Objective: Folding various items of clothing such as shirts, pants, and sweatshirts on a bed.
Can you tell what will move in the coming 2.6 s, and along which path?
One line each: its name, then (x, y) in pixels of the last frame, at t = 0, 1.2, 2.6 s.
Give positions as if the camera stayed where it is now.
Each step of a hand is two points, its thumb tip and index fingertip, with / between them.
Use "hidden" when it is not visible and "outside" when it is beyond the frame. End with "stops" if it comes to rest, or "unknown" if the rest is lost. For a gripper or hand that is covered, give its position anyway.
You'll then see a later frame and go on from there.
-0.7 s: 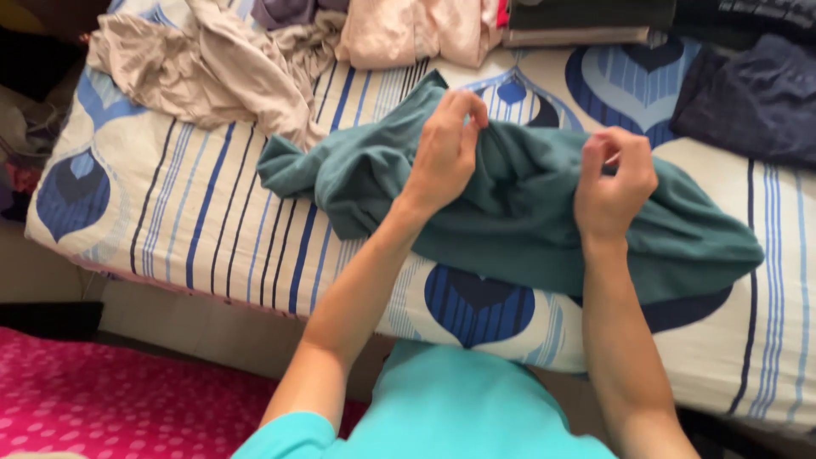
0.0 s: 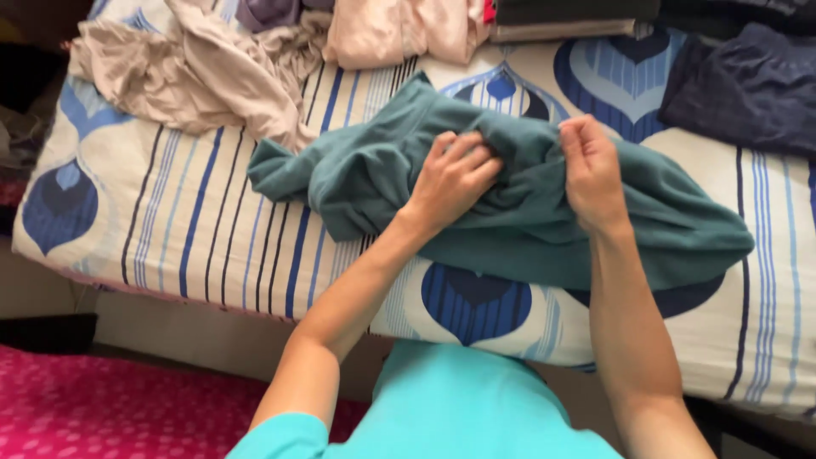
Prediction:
left hand: (494, 175)/(502, 155) (477, 165)/(483, 161) (511, 166)/(513, 157)
right hand: (566, 125)/(558, 133) (542, 151)/(553, 142) (537, 185)/(546, 181)

